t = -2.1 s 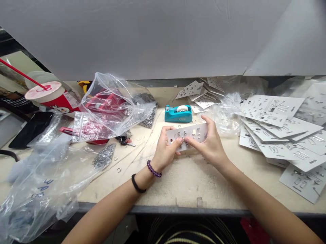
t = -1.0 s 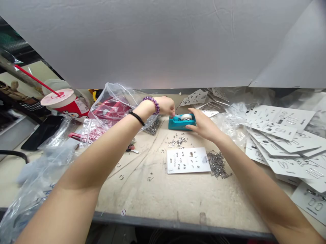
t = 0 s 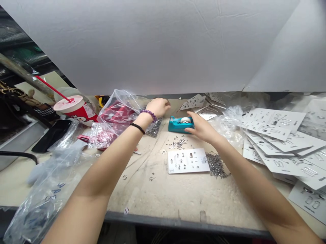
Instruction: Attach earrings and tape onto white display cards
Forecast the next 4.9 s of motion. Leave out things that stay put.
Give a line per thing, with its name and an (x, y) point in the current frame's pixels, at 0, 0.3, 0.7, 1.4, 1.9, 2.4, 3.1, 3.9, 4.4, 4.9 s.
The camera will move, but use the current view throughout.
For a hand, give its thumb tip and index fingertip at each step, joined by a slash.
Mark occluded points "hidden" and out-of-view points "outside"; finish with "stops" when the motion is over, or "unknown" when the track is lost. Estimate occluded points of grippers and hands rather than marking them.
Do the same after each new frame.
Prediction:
white earring display card: (188, 161) (188, 161) (188, 161) (189, 155) (194, 161) (193, 162) (191, 157) (190, 160) (189, 159) (189, 178)
strip of clear tape: (170, 108) (195, 119) (201, 138) (206, 148) (198, 154) (198, 153) hidden hidden hidden hidden
left hand: (171, 108)/(170, 109) (193, 121)/(201, 116) (197, 142)/(205, 134) (194, 146)/(194, 143) (197, 156)/(194, 144) (199, 152)/(195, 146) (192, 145)/(186, 142) (198, 150)/(189, 144) (192, 145)/(190, 144) (173, 126)/(176, 121)
right hand: (186, 127)/(185, 112) (195, 123)/(190, 118) (202, 139)/(199, 143) (209, 147)/(207, 151) (202, 153)/(204, 161) (202, 153)/(206, 162) (206, 147)/(208, 152) (198, 152)/(197, 158) (199, 151)/(197, 157) (196, 156)/(205, 169)

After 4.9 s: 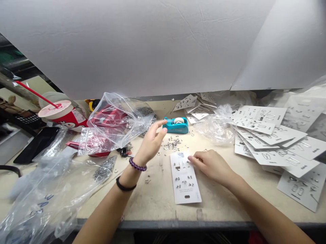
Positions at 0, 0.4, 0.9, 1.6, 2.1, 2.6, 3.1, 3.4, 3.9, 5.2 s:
white earring display card: (185, 178) (185, 177) (185, 177) (185, 177) (185, 177) (185, 177) (184, 179) (185, 183) (180, 134) (169, 110)
strip of clear tape: hidden hidden (165, 120) (162, 122) (158, 113) (185, 127) (210, 153) (220, 159) (231, 163) hidden
left hand: (166, 128)/(168, 122) (170, 116)/(169, 119) (164, 120)/(161, 120) (160, 121)/(159, 122) (157, 113)/(157, 116) (178, 124)/(188, 126) (184, 166)/(182, 157) (185, 172)/(185, 157) (174, 128)/(170, 122) (193, 154)/(198, 144)
right hand: (190, 155)/(199, 167) (179, 131)/(179, 115) (181, 128)/(179, 114) (182, 129)/(179, 115) (181, 129)/(179, 116) (186, 130)/(184, 132) (213, 153)/(210, 152) (225, 157)/(220, 156) (238, 160)/(233, 158) (278, 111)/(297, 96)

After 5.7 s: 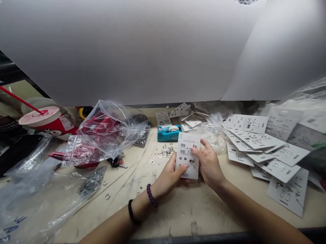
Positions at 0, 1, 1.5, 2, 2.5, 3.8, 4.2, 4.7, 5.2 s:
white earring display card: (188, 156) (182, 150) (181, 149) (183, 149) (186, 150) (184, 150) (183, 149) stops
red-handled pliers: (318, 182) hidden hidden (240, 183) (209, 171) (207, 170) (206, 170) (205, 169) (203, 170)
left hand: (189, 164)/(187, 154) (186, 161)/(179, 150) (184, 162)/(178, 149) (186, 163)/(180, 149) (187, 166)/(183, 150) (186, 165)/(181, 148) stops

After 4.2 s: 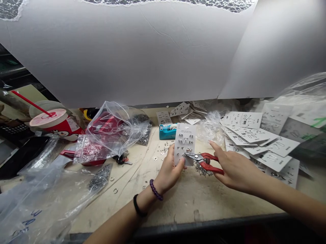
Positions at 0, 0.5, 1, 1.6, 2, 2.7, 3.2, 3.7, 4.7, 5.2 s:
white earring display card: (184, 144) (185, 142) (184, 143) (185, 142) (182, 140) (185, 145) (179, 141) (178, 140) (181, 141) (176, 140)
red-handled pliers: (206, 163) (204, 162) (203, 162) (202, 162) (253, 169) (249, 175) (243, 172) stops
left hand: (186, 157)/(182, 144) (184, 156)/(181, 142) (185, 157)/(182, 143) (185, 156)/(182, 143) (184, 155)/(180, 142) (184, 152)/(182, 146) (180, 149)/(176, 143) (182, 154)/(177, 143) (181, 151)/(179, 145) (178, 147)/(175, 143)
right hand: (217, 169)/(208, 142) (214, 169)/(208, 142) (212, 169)/(205, 142) (212, 168)/(205, 146) (241, 166)/(254, 140) (249, 176)/(256, 154) (207, 152)/(202, 153) (186, 150)/(188, 153) (183, 149)/(188, 154) (183, 149)/(190, 160)

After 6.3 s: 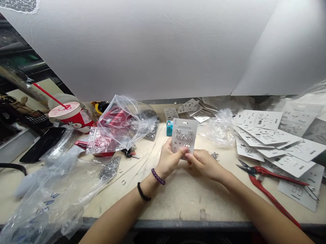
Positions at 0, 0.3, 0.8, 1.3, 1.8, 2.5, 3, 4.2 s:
white earring display card: (184, 138) (185, 136) (185, 137) (183, 137) (181, 144) (181, 147) stops
left hand: (189, 146)/(183, 141) (182, 140)/(183, 137) (184, 142)/(182, 138) (181, 141)/(181, 139) (180, 144)/(173, 123) (178, 146)/(179, 141) (177, 144)/(174, 144) (176, 143)/(175, 144)
right hand: (185, 154)/(191, 166) (189, 148)/(193, 162) (187, 151)/(191, 164) (187, 150)/(192, 161) (187, 156)/(196, 167) (188, 157)/(197, 169) (187, 155)/(196, 167) (186, 162)/(197, 171)

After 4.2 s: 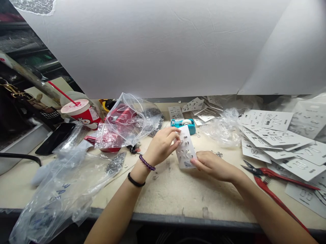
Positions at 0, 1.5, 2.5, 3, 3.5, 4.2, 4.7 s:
white earring display card: (185, 147) (183, 153) (179, 154) (169, 128) (166, 127) (188, 160) (188, 160)
left hand: (180, 141)/(179, 141) (176, 143)/(174, 144) (180, 144)/(176, 124) (165, 127)/(159, 120) (164, 128)/(160, 122) (179, 118)/(176, 121) (173, 122)/(170, 121)
right hand: (190, 159)/(201, 169) (191, 160)/(200, 172) (193, 163)/(202, 171) (221, 129)/(218, 137) (210, 122)/(205, 125) (186, 131)/(184, 115) (186, 131)/(185, 116)

